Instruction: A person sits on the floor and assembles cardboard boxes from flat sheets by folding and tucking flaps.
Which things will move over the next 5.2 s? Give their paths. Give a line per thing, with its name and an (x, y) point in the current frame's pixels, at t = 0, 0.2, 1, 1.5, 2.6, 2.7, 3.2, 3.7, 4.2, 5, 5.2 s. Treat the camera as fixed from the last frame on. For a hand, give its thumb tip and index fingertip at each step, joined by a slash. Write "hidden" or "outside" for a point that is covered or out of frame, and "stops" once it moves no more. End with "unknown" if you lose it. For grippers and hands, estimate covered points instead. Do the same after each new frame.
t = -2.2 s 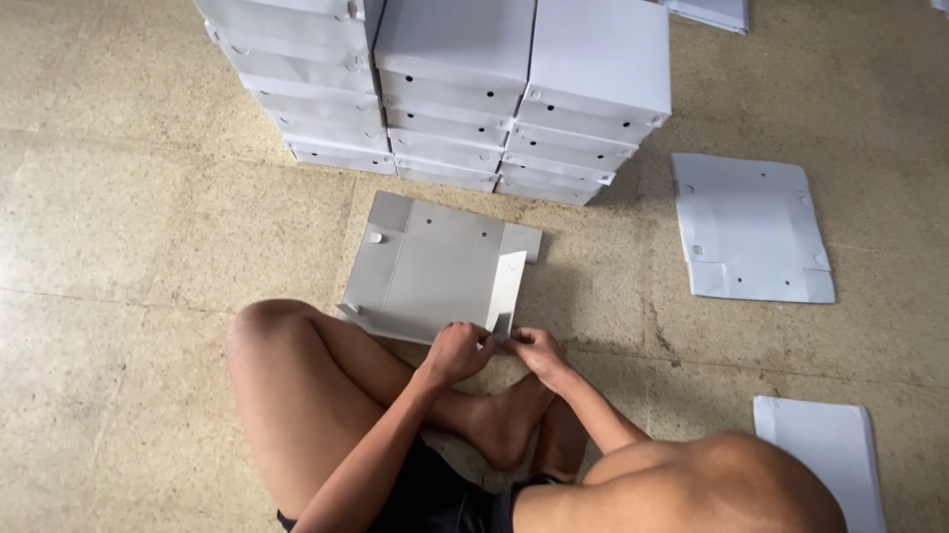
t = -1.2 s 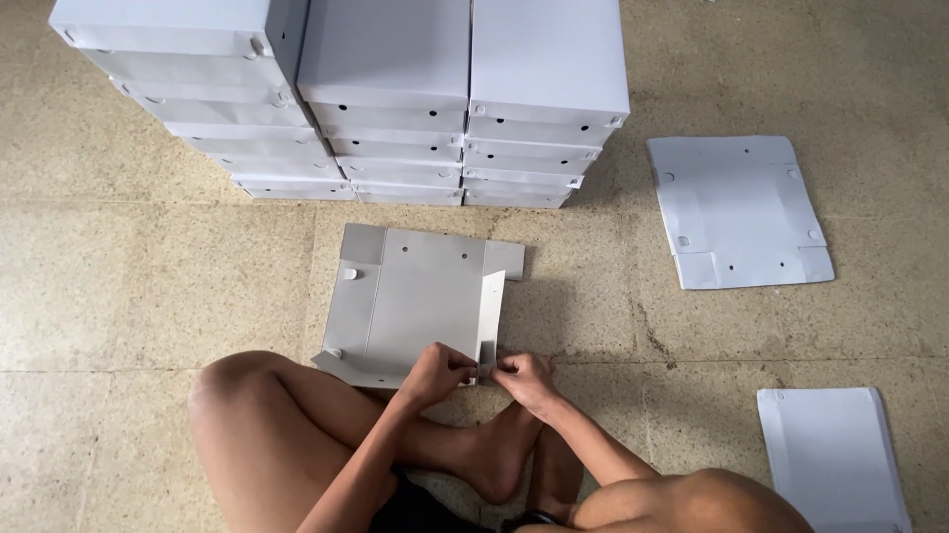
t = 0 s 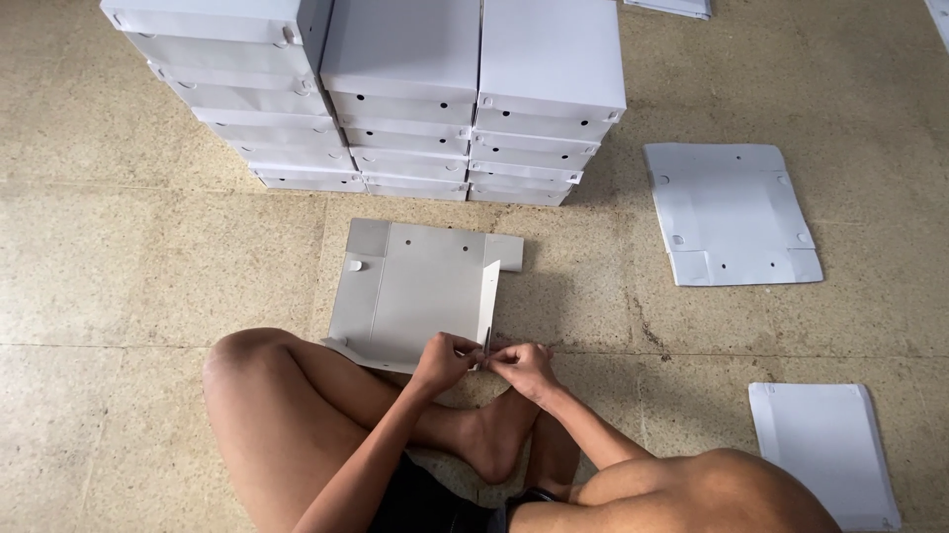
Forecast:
grey and white cardboard box blank: (424, 296) (425, 299) (450, 306) (448, 305) (415, 285) (416, 283) (416, 282) (419, 287) (407, 297) (422, 316) (421, 317)
left hand: (478, 357)/(476, 352) (477, 355)/(478, 348) (453, 391)/(464, 372) (453, 404)/(464, 388) (420, 366)/(439, 335) (420, 364)/(443, 334) (440, 358)/(450, 354) (453, 359)/(459, 358) (461, 358)/(467, 345) (511, 339)/(508, 335) (507, 337)/(511, 337)
right hand: (482, 366)/(487, 366) (486, 368)/(485, 365) (500, 352)/(513, 324) (505, 358)/(513, 308) (506, 376)/(498, 315) (502, 364)/(498, 317) (493, 358)/(485, 348) (497, 348)/(494, 329) (495, 360)/(483, 338) (502, 356)/(509, 320) (502, 354)/(508, 321)

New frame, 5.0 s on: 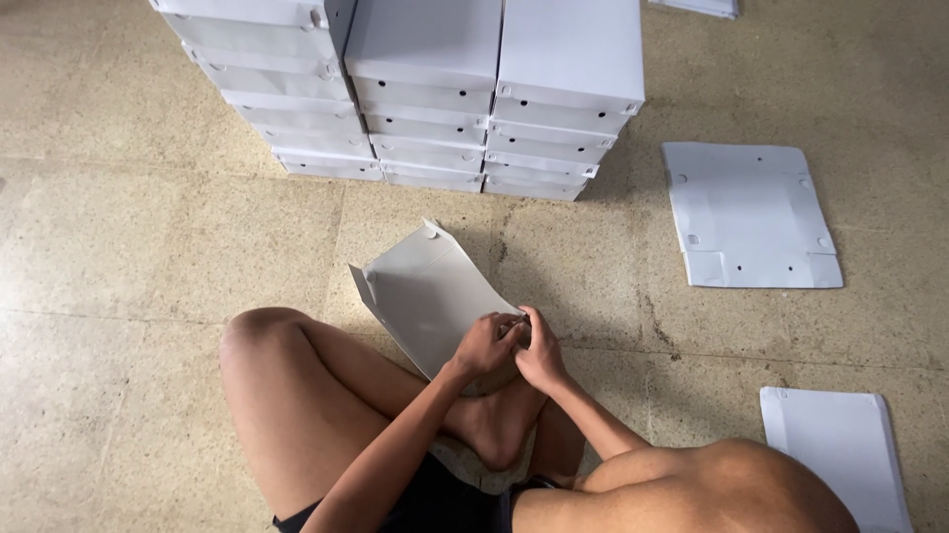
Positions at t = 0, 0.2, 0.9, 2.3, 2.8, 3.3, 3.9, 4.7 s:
left hand: (521, 324)/(518, 321) (517, 322)/(521, 324) (513, 318)/(520, 321) (502, 310)/(513, 307) stops
right hand: (512, 342)/(520, 307) (512, 340)/(519, 308) (516, 325)/(521, 304) stops

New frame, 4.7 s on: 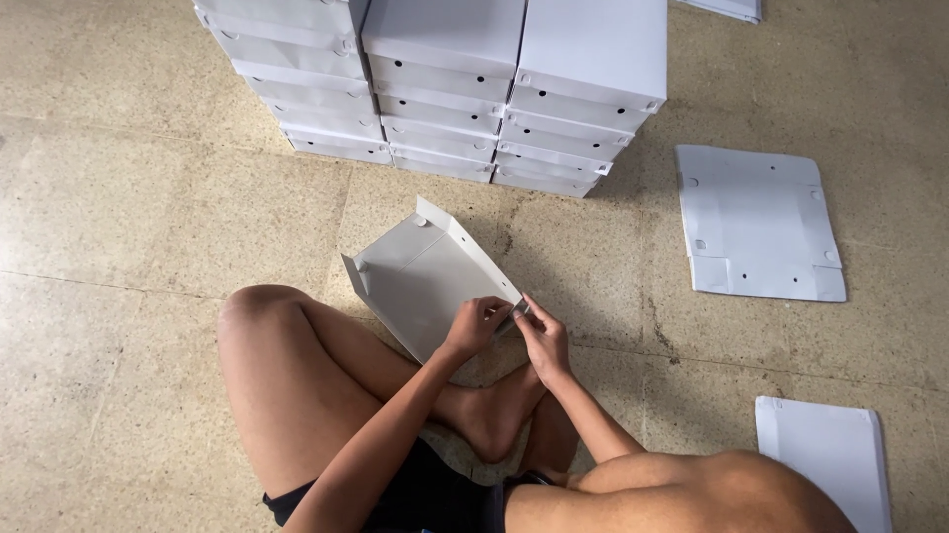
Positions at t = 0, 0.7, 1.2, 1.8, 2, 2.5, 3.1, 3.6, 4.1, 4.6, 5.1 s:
grey and white cardboard box blank: (430, 280) (424, 285) (430, 278) (442, 276) (440, 273) (468, 259) (469, 269) (471, 275) (470, 267) stops
left hand: (504, 309)/(508, 310) (503, 308)/(502, 309) (508, 311)/(504, 306) (505, 324)/(516, 320) (495, 329)/(500, 328) (418, 338)/(428, 325) (422, 334)/(408, 281) (436, 336)/(419, 285) (427, 339)/(423, 292) (412, 319)/(426, 293) (417, 322)/(427, 289)
right hand: (514, 318)/(524, 297) (517, 319)/(523, 308) (515, 317)/(516, 311) (515, 327)/(530, 291) (509, 335)/(516, 300) (497, 336)/(508, 333) (497, 345)/(532, 306) (486, 350)/(516, 322) (495, 344)/(519, 316) (496, 336)/(503, 331) (497, 341)/(507, 336)

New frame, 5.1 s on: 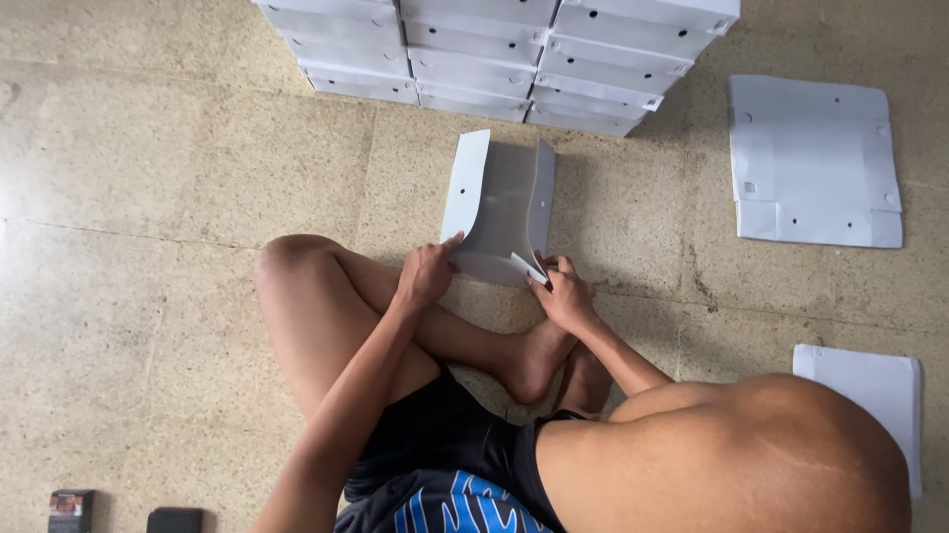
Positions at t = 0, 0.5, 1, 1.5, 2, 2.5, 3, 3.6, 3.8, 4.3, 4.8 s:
grey and white cardboard box blank: (500, 206) (496, 209) (502, 240) (500, 239) (489, 219) (483, 221) (472, 224) (479, 242) (479, 241) (479, 232) (457, 218)
left hand: (450, 270)/(458, 236) (464, 245)/(453, 232) (428, 240)/(448, 211) (448, 263)/(394, 228) (471, 257)/(431, 210) (501, 291)/(514, 249) (494, 296)/(488, 272) (499, 323)/(493, 295) (499, 322)/(493, 294) (497, 311)/(497, 286) (454, 268)/(411, 220)
right hand: (530, 286)/(540, 281) (522, 281)/(541, 270) (553, 258)/(580, 243) (558, 263)/(575, 237) (536, 268)/(538, 271) (526, 281)/(523, 291) (547, 267)/(573, 234) (555, 263)/(584, 239) (557, 257)/(556, 248) (549, 274)/(537, 248) (548, 272)/(551, 241)

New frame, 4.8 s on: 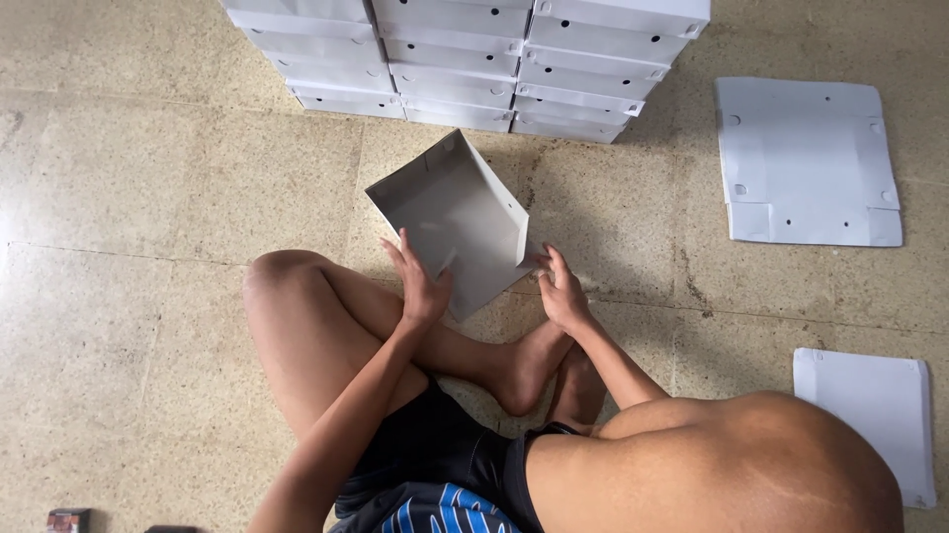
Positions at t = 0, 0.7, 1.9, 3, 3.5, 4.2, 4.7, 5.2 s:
grey and white cardboard box blank: (451, 222) (492, 239) (489, 239) (495, 221) (499, 200) (494, 215) stops
left hand: (448, 272)/(405, 223) (469, 304)/(433, 221) (437, 267)/(435, 253) (471, 307)/(440, 222) (457, 259)/(447, 232) (471, 263)/(442, 233) stops
right hand: (542, 277)/(546, 245) (530, 272)/(545, 259) (538, 268)/(538, 277) (510, 303)/(549, 239) (540, 263)/(556, 252) (531, 269)/(539, 278) (523, 268)/(532, 272) (530, 267)/(538, 267)

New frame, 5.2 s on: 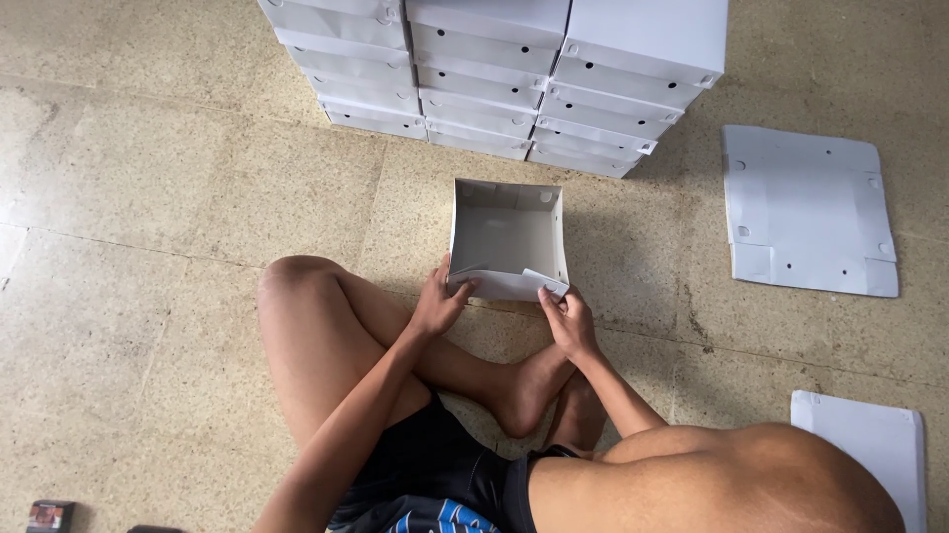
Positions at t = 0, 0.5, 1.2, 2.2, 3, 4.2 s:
left hand: (477, 281)/(451, 255) (469, 278)/(448, 258) (462, 266)/(421, 241) (459, 267)/(433, 244) (470, 273)/(421, 240) (470, 294)/(461, 254)
right hand: (539, 291)/(546, 292) (537, 293)/(541, 305) (532, 314)/(535, 304) (545, 314)/(536, 299) (534, 315)/(563, 272) (525, 308)/(557, 268)

